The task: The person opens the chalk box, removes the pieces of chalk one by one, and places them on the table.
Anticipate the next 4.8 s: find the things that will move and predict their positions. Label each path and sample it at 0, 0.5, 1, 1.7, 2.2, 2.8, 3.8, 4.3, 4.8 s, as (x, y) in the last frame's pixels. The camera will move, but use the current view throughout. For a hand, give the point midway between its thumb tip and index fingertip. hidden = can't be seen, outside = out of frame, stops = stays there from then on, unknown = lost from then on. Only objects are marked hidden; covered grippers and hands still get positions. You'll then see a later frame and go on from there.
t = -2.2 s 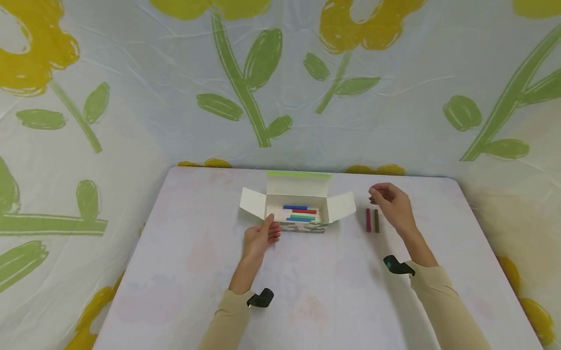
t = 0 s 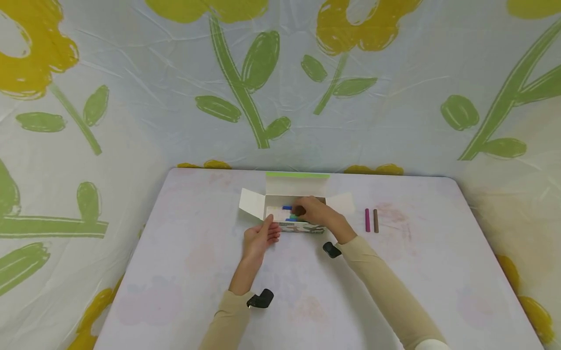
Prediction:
green chalk stick: (296, 217) (298, 218) (300, 211) (322, 202) (348, 195) (374, 209) (380, 227) stops
right hand: (304, 216) (304, 217) (305, 210) (330, 195) (361, 187) (387, 201) (392, 218) (395, 210) (385, 196)

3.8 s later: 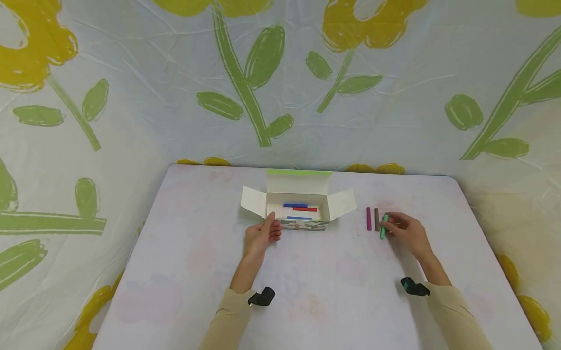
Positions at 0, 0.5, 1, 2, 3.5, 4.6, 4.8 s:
light blue chalk stick: (299, 218) (299, 218) (299, 218) (299, 218) (295, 218) (310, 203) (316, 203)
right hand: (394, 218) (397, 209) (388, 196) (334, 192) (303, 217) (314, 199) (323, 198)

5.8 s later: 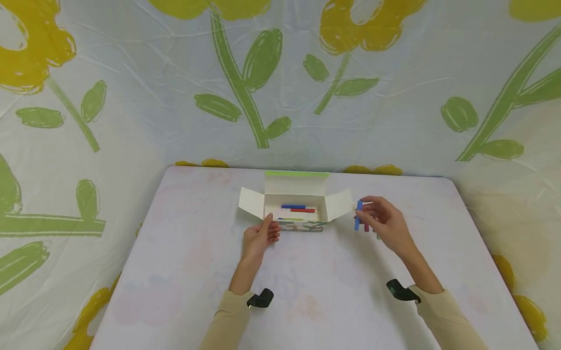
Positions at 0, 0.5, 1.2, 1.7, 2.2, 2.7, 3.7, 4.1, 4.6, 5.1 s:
light blue chalk stick: (358, 216) (360, 236) (356, 244) stops
right hand: (369, 209) (371, 230) (366, 236) (373, 213) (360, 195) (328, 195) (299, 215) (300, 219) (300, 219) (305, 212)

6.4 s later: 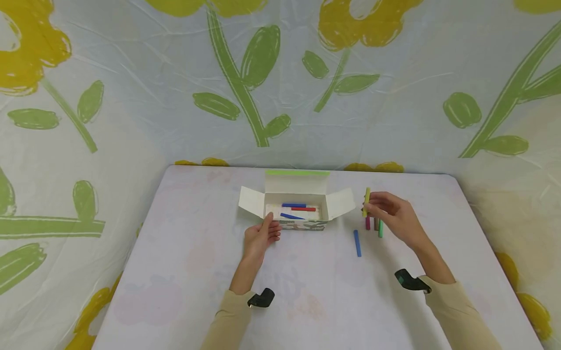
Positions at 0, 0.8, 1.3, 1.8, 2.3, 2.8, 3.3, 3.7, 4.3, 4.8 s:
yellow chalk stick: (366, 202) (368, 236) (363, 241) stops
dark blue chalk stick: (292, 217) (292, 217) (292, 217) (292, 217) (292, 217) (292, 217) (292, 217) (292, 217) (293, 214) (307, 199)
right hand: (376, 203) (378, 236) (374, 239) (376, 214) (354, 192) (322, 196) (303, 206) (298, 213) (300, 215) (313, 197)

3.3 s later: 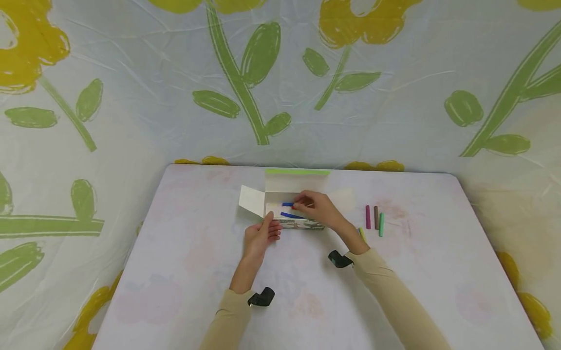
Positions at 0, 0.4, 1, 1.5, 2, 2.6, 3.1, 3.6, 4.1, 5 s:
dark blue chalk stick: (292, 216) (292, 216) (292, 213) (307, 199) (336, 191) (367, 188) (367, 202) (359, 213) (354, 216) (354, 217)
right hand: (303, 205) (298, 212) (300, 214) (313, 197) (346, 184) (379, 181) (379, 194) (369, 205) (365, 206) (367, 182)

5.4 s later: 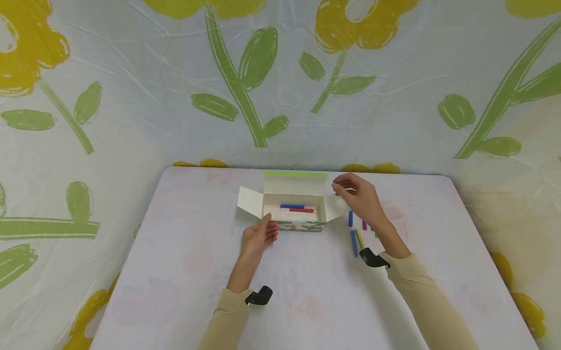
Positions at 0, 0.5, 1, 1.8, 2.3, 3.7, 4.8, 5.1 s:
red chalk stick: (302, 210) (302, 210) (302, 210) (297, 212) (296, 215) (330, 195) (378, 208) (386, 218)
right hand: (344, 185) (315, 200) (307, 211) (309, 213) (308, 217) (338, 196) (388, 207) (396, 216)

